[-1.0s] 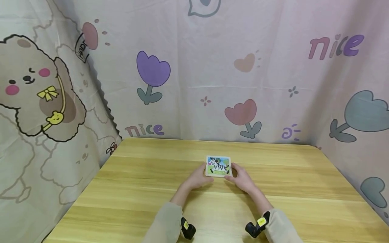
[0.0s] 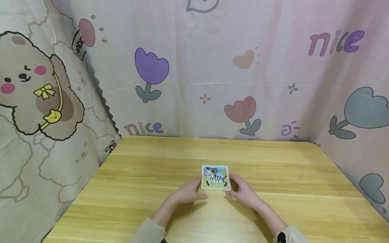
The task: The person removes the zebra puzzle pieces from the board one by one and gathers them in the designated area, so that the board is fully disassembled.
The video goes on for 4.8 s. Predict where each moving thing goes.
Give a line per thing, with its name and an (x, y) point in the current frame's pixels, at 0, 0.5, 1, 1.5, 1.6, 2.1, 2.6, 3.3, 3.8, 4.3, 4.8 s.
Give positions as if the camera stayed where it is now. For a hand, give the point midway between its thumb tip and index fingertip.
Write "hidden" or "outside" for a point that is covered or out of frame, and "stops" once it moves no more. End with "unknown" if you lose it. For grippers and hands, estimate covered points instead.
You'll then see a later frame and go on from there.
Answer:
zebra puzzle board: (215, 178) (215, 186) (215, 189) stops
blue zebra-ear corner piece: (207, 169) (207, 177) (207, 180) (207, 180) (207, 180) (207, 180) (207, 180) (208, 178) (210, 177) (238, 171) (244, 171)
zebra-mane puzzle piece: (215, 170) (214, 177) stops
sky and tree corner piece: (223, 171) (222, 177) (223, 181) stops
pink zebra-muzzle puzzle piece: (207, 176) (206, 184) stops
striped zebra-body puzzle piece: (215, 178) (215, 185) (215, 188) stops
zebra-rump puzzle piece: (224, 178) (223, 186) (223, 189) stops
left hand: (204, 187) (202, 197) (200, 202) (204, 209) (204, 211) (205, 213) unknown
right hand: (223, 185) (224, 194) (227, 193) (216, 179) (212, 179) (202, 181) (201, 182) (201, 180) (205, 178) (233, 171) (241, 170)

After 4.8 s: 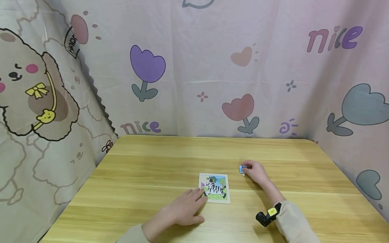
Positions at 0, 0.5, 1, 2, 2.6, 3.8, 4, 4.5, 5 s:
zebra-mane puzzle piece: (213, 180) (213, 180) (213, 180) (213, 180) (213, 177) (213, 176) (213, 176) (229, 168) (253, 169)
right hand: (240, 168) (238, 168) (235, 165) (204, 182) (204, 182) (205, 178) (205, 177) (224, 168) (251, 167)

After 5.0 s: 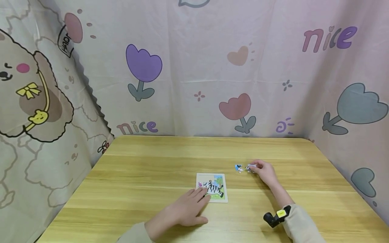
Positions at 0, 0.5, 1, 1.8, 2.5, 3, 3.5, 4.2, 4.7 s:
sky and tree corner piece: (219, 179) (219, 179) (219, 179) (219, 179) (220, 179) (220, 179) (218, 178) (232, 172) (259, 168)
right hand: (248, 167) (247, 167) (247, 166) (221, 173) (212, 184) (212, 184) (212, 179) (226, 172) (254, 166)

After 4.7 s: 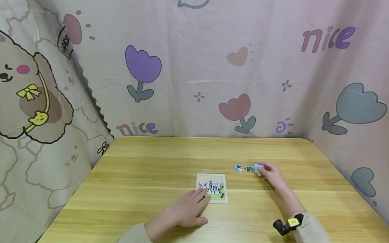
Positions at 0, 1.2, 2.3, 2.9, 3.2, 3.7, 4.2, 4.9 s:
right hand: (253, 166) (259, 168) (216, 174) (202, 186) (202, 187) (203, 187) (203, 186) (203, 183)

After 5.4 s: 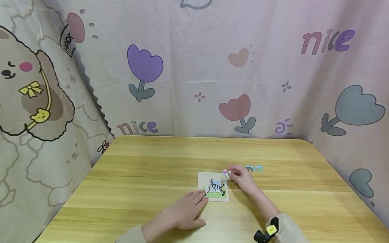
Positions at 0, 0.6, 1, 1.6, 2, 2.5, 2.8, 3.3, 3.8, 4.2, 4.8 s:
pink zebra-muzzle puzzle piece: (226, 175) (242, 176) stops
striped zebra-body puzzle piece: (213, 186) (213, 186) (213, 186) (213, 186) (213, 186) (213, 186) (213, 184) (213, 184) (214, 183) (215, 181) (233, 179)
right hand: (225, 175) (240, 178) (239, 178) (242, 175) (228, 174) (210, 183) (208, 186) (209, 187) (210, 184) (211, 180) (230, 177)

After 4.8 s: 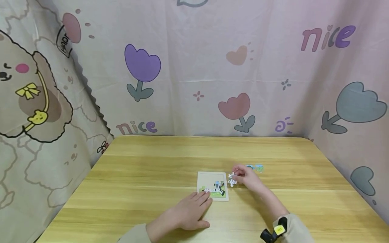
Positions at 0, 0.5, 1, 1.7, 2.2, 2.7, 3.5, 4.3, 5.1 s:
striped zebra-body puzzle piece: (232, 179) (256, 179) (252, 178) stops
zebra-rump puzzle piece: (219, 185) (219, 185) (219, 185) (219, 185) (219, 185) (219, 185) (219, 184) (219, 182) (255, 177)
right hand: (229, 177) (251, 177) (249, 177) (249, 174) (225, 175) (217, 185) (217, 185) (216, 183) (250, 177)

